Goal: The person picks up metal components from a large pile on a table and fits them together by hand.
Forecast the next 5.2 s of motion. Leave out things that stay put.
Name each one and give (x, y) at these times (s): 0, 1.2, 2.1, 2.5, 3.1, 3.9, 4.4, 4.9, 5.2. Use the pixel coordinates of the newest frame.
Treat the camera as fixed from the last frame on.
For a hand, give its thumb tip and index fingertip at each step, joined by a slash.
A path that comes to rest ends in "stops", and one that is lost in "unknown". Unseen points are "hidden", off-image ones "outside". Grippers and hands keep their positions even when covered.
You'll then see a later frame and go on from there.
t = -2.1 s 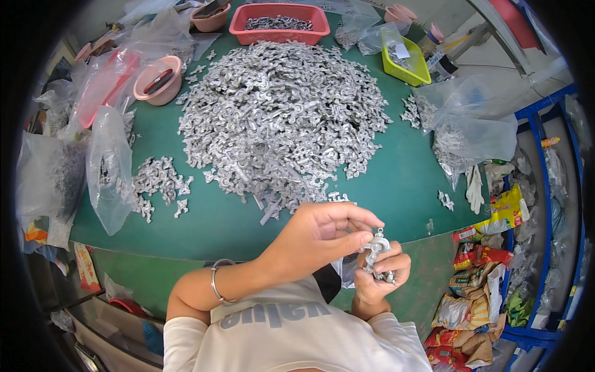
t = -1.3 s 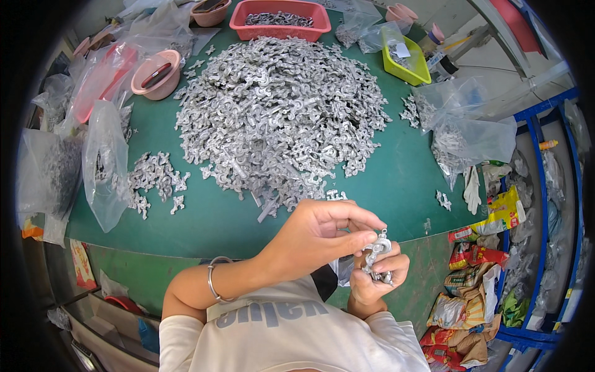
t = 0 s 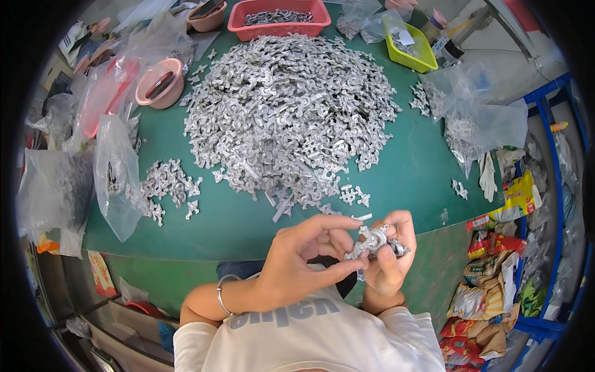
bunch of silver metal parts: (396, 246) (397, 249) (377, 220) (363, 209) (376, 223) (383, 237) (376, 232) (348, 195) (337, 181)
silver metal bracket: hidden hidden hidden hidden (339, 215) (348, 232) (337, 223) (229, 199) (192, 189)
left hand: (355, 268)/(359, 222) (354, 275)/(362, 229) (308, 214)/(310, 198) (299, 182)/(298, 172) (324, 224)/(330, 200) (324, 226)/(327, 227) (308, 214)/(311, 220) (201, 194)/(189, 181) (260, 204)/(255, 189)
right hand: (386, 248)/(381, 226) (384, 254)/(366, 228) (384, 196)/(379, 202) (346, 201)/(341, 193) (347, 219)/(348, 206) (361, 229)/(361, 234) (355, 223)/(352, 223) (310, 181)/(313, 169) (323, 176)/(323, 174)

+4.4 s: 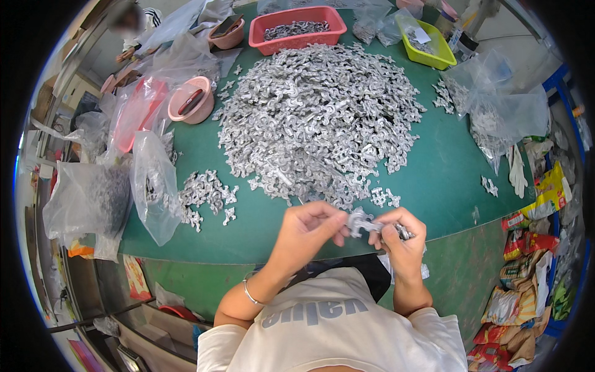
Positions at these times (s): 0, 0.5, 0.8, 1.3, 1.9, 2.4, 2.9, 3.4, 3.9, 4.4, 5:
bunch of silver metal parts: (403, 232) (377, 198) (367, 184) (368, 193) (390, 226) (393, 231) (385, 220) (377, 211) (371, 203) (382, 220) (370, 212)
silver metal bracket: (361, 222) (263, 203) (229, 196) (229, 196) (229, 196) (229, 196) (229, 196) (229, 196) (229, 196) (229, 196) hidden
silver metal bracket: hidden hidden hidden (342, 189) (354, 224) (359, 233) hidden hidden hidden hidden hidden
silver metal bracket: hidden hidden hidden hidden hidden hidden hidden hidden (330, 198) (335, 213) hidden
left hand: (337, 216)/(340, 221) (238, 201)/(226, 189) (294, 209)/(288, 195) (317, 219)/(313, 198) (333, 238)/(333, 223) (342, 255)/(339, 241) (219, 211)/(213, 203) (283, 210)/(282, 199) (312, 210)/(309, 187) (323, 223)/(324, 204) (239, 211)/(232, 200)
right hand: (382, 223)/(379, 224) (341, 186)/(343, 174) (354, 181)/(354, 179) (348, 196)/(351, 186) (361, 227)/(359, 213) (370, 229)/(360, 218) (356, 192)/(357, 178) (331, 176)/(337, 175) (346, 200)/(344, 200) (354, 218)/(351, 212) (327, 193)/(331, 187)

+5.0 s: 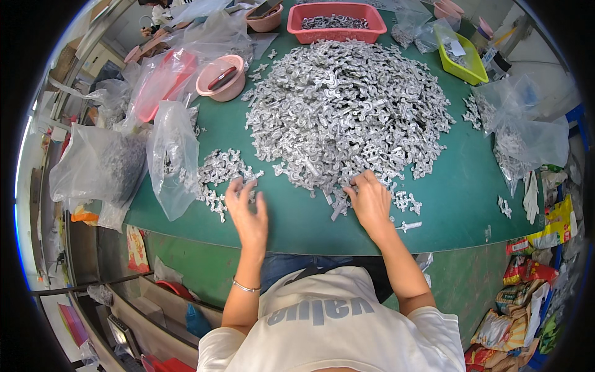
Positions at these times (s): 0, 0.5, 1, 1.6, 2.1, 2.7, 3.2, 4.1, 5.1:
bunch of silver metal parts: (396, 214) (388, 207) (404, 218) (404, 221) (400, 220) (393, 224) (390, 225) (406, 224) (387, 238)
silver metal bracket: hidden (355, 202) (366, 218) (370, 226) (368, 227) (379, 221) hidden hidden hidden
silver metal bracket: hidden hidden hidden hidden hidden hidden (306, 186) (369, 219) (370, 228)
left hand: (259, 196)/(254, 183) (337, 211)/(339, 194) (341, 219)/(346, 219) (342, 225)/(347, 232) (347, 234)/(355, 230) (343, 221)/(345, 212) (314, 187)/(312, 181) (346, 228)/(350, 221) (344, 230)/(353, 235)
right hand: (351, 189)/(356, 183) (365, 206)/(367, 206) (379, 212)/(376, 211) (384, 211)/(381, 218) (378, 205)/(380, 220) (391, 205)/(384, 203) (395, 205)/(390, 200) (382, 212)/(380, 211) (386, 210)/(382, 221)

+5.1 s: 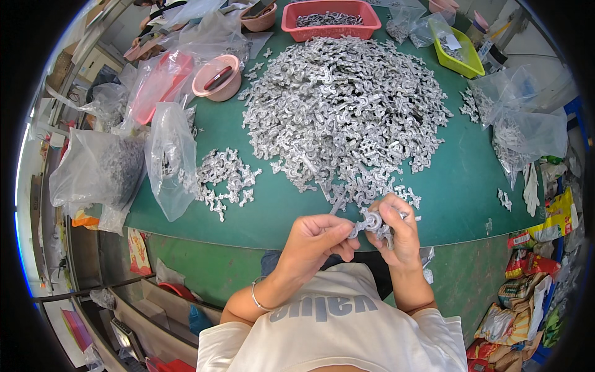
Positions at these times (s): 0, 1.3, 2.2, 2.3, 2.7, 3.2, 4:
bunch of silver metal parts: (387, 232) (395, 211) (391, 227) (392, 226) (393, 230) (393, 232) (387, 234)
left hand: (343, 225)/(352, 230) (301, 192)/(296, 179) (342, 230)/(346, 214) (342, 231)/(345, 216) (341, 220)/(345, 223) unknown
right hand: (384, 204)/(381, 215) (407, 185)/(401, 192) (371, 225)/(372, 216) (372, 226)/(373, 219) (374, 228)/(375, 226) (376, 231)/(376, 227) (385, 221)/(372, 217)

